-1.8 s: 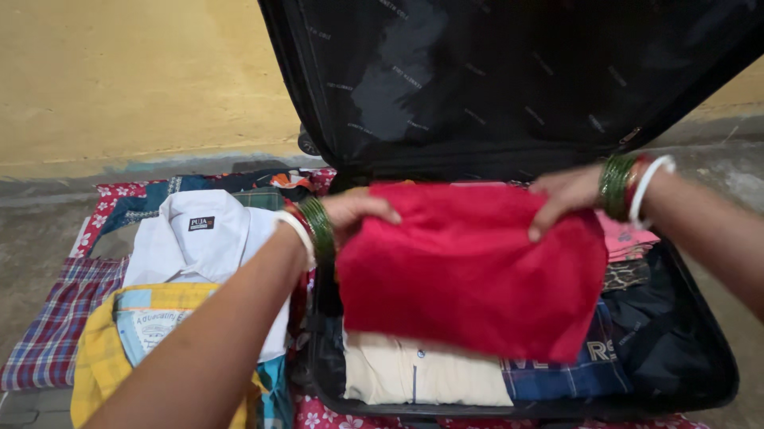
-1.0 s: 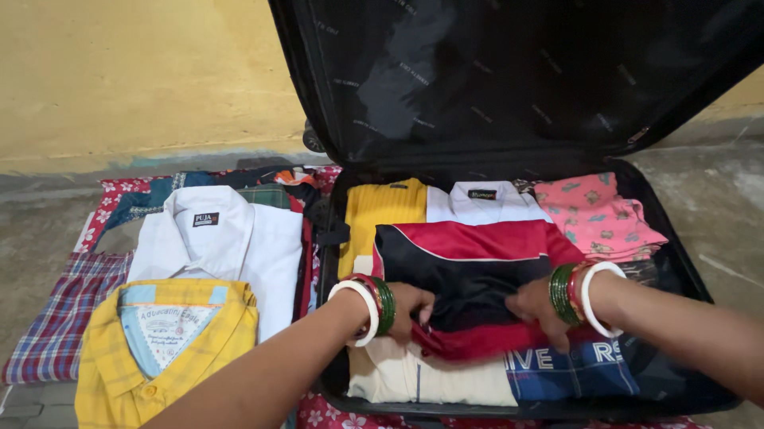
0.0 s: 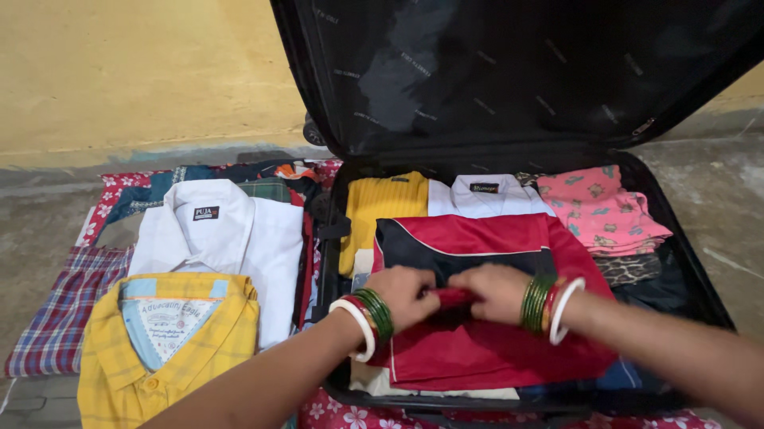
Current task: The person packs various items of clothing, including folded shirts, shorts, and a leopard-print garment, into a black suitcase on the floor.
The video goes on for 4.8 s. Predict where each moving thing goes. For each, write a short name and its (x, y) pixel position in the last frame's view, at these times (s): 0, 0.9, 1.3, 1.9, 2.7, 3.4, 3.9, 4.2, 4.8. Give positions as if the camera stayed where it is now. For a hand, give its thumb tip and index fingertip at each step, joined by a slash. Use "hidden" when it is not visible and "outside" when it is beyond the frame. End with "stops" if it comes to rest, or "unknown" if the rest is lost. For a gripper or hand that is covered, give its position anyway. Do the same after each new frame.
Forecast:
red and black sports garment: (483, 303) (490, 285) (479, 284) (476, 285) (479, 285) (476, 281) (481, 285) stops
left hand: (436, 297)/(428, 292) (418, 222)/(438, 222) (428, 242)/(434, 234) (388, 213)/(422, 232) (404, 215)/(410, 223) (392, 215)/(371, 192) (414, 230)/(393, 191) (401, 219)/(381, 212) (410, 248)/(388, 251)
right hand: (475, 312)/(454, 292) (515, 224)/(477, 216) (505, 244)/(470, 224) (548, 292)/(547, 308) (519, 242)/(549, 219) (507, 247)/(499, 205) (535, 239)/(536, 223) (531, 243)/(523, 226) (547, 278)/(532, 264)

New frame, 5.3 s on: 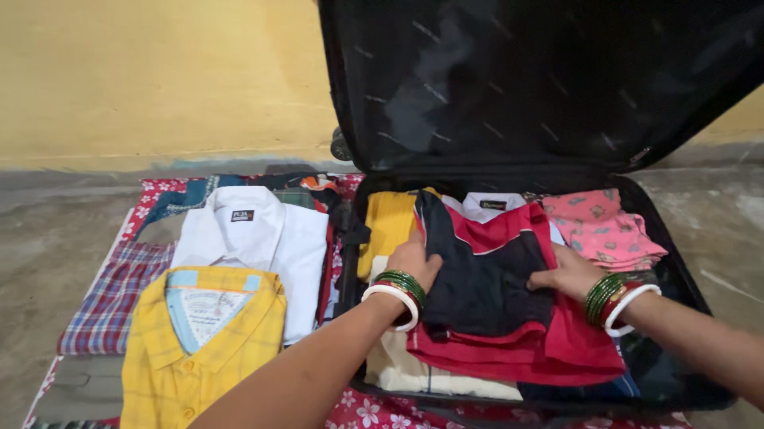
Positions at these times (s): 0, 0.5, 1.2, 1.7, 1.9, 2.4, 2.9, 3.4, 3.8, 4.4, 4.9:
red and black sports garment: (499, 288) (499, 236) (240, 230) (225, 245) (216, 250) stops
white collared shirt: (489, 206) (489, 206) (489, 206) (489, 206) (489, 206) (489, 206) (489, 206) (489, 206) (489, 206) (502, 242) (509, 208)
left hand: (437, 256)/(417, 242) (415, 210)/(395, 201) (160, 185)/(171, 158) (139, 229)/(118, 206) (172, 199)/(141, 172) (243, 221)/(224, 190) (285, 220)/(268, 183) (472, 248)/(477, 216) (478, 318)/(479, 268) (482, 282)/(472, 252) (403, 211)/(413, 221)
right hand: (531, 283)/(519, 260) (527, 204)/(513, 179) (330, 199)/(324, 149) (297, 217)/(324, 169) (249, 214)/(251, 166) (249, 240)/(251, 203) (327, 276)/(305, 240) (525, 266)/(496, 232) (511, 322)/(494, 276) (498, 284)/(492, 267) (521, 194)/(505, 170)

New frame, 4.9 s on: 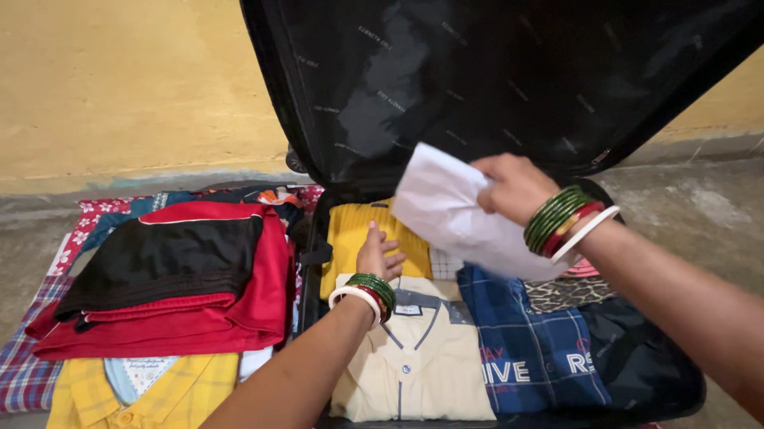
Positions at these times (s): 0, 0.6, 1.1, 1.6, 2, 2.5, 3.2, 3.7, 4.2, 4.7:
white collared shirt: (472, 220) (467, 278) (461, 298) (461, 292) (453, 291) (457, 292) (484, 271) (496, 282) (486, 289) (481, 290)
left hand: (371, 224)/(383, 233) (378, 270)/(391, 265) (396, 275)/(398, 291) (398, 282)/(406, 288) (398, 278)/(406, 289) (413, 278)/(405, 293) (420, 277)/(407, 261) (366, 296)/(356, 276) (387, 287)/(357, 232) (441, 300)/(425, 259)
right hand: (483, 205)/(467, 181) (515, 253)/(503, 245) (489, 262)/(489, 240) (426, 297)/(428, 265) (441, 292)/(430, 261) (437, 292)/(434, 286) (522, 247)/(496, 224) (594, 261)/(574, 237) (589, 255)/(585, 226) (503, 293)/(490, 254)

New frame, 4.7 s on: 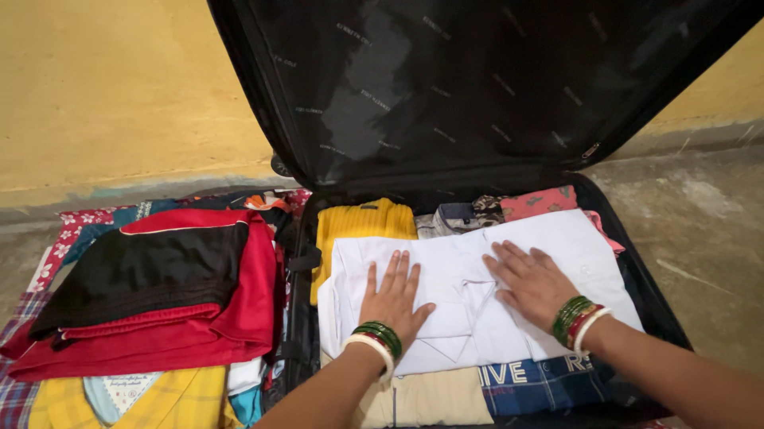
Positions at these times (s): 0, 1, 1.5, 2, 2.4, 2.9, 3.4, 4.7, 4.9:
white collared shirt: (475, 292) (475, 292) (476, 297) (508, 285) (486, 289) (478, 292) (476, 292) (420, 298) (414, 299)
left hand: (434, 305)/(417, 262) (419, 303)/(401, 259) (420, 303)/(401, 259) (419, 300)/(407, 263) (448, 302)/(453, 284) (435, 301)/(438, 293) (424, 283)/(425, 284) (372, 249)/(411, 278) (375, 254)/(397, 274)
right hand: (498, 294)/(484, 254) (501, 294)/(501, 252) (549, 257)/(530, 240) (648, 220)/(632, 195) (585, 230)/(571, 209) (574, 240)/(578, 219) (582, 272)/(607, 236) (382, 288)/(390, 254) (372, 294)/(379, 263)

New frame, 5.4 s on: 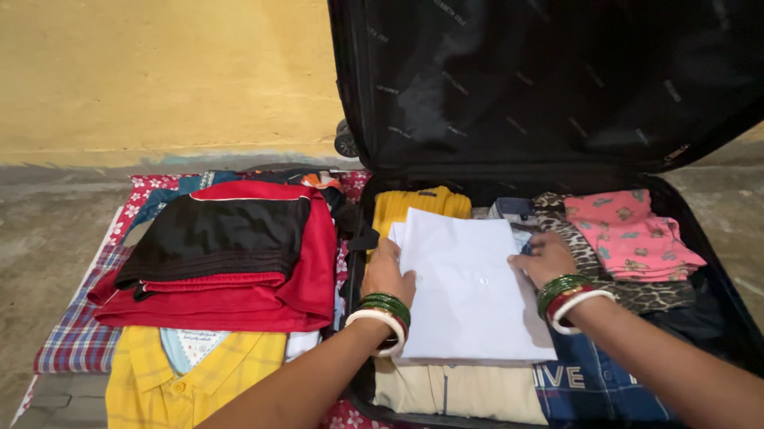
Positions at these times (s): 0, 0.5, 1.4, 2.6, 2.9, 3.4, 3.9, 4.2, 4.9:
white collared shirt: (468, 288) (466, 277) (443, 249) (425, 261) (322, 253) (184, 311) (162, 309) stops
left hand: (411, 273)/(398, 257) (415, 282)/(410, 287) (398, 203)/(450, 211) (360, 223)/(349, 187) (247, 207)/(233, 164) (94, 283)/(87, 244) (209, 238)/(207, 194) (359, 252)/(362, 222) (491, 286)/(504, 253)
right hand: (514, 259)/(538, 239) (496, 251)/(487, 244) (541, 207)/(502, 213) (454, 262)/(466, 182) (364, 249)/(379, 164) (254, 299)/(254, 219) (277, 298)/(268, 248) (362, 260)/(353, 234) (578, 271)/(586, 234)

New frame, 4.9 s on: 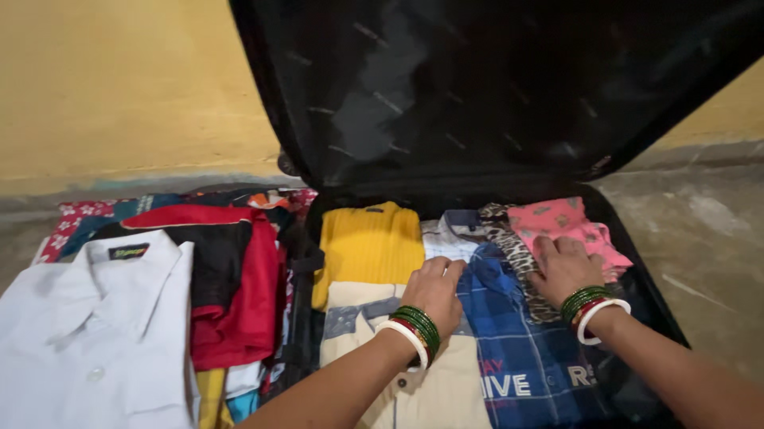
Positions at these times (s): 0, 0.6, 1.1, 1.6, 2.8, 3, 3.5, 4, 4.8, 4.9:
pink printed leggings: (568, 236) (532, 273) (488, 298) (472, 300) (467, 307) (465, 309) (422, 318) (397, 327) (400, 323) (404, 322)
left hand: (452, 297)/(462, 264) (437, 275)/(449, 302) (395, 265)/(435, 292) (418, 306)/(420, 289) (370, 305)/(349, 265) (374, 306)/(380, 279) (379, 291)/(388, 300) (370, 275)/(388, 300) (373, 287)/(358, 290) (374, 286)/(359, 288)
right hand: (534, 275)/(538, 239) (478, 298)/(470, 278) (424, 293)/(414, 285) (547, 258)/(564, 249) (549, 275)/(552, 258) (536, 270)/(541, 254) (438, 282)/(443, 267) (371, 300)/(381, 291) (428, 296)/(445, 264) (435, 296)/(456, 271)

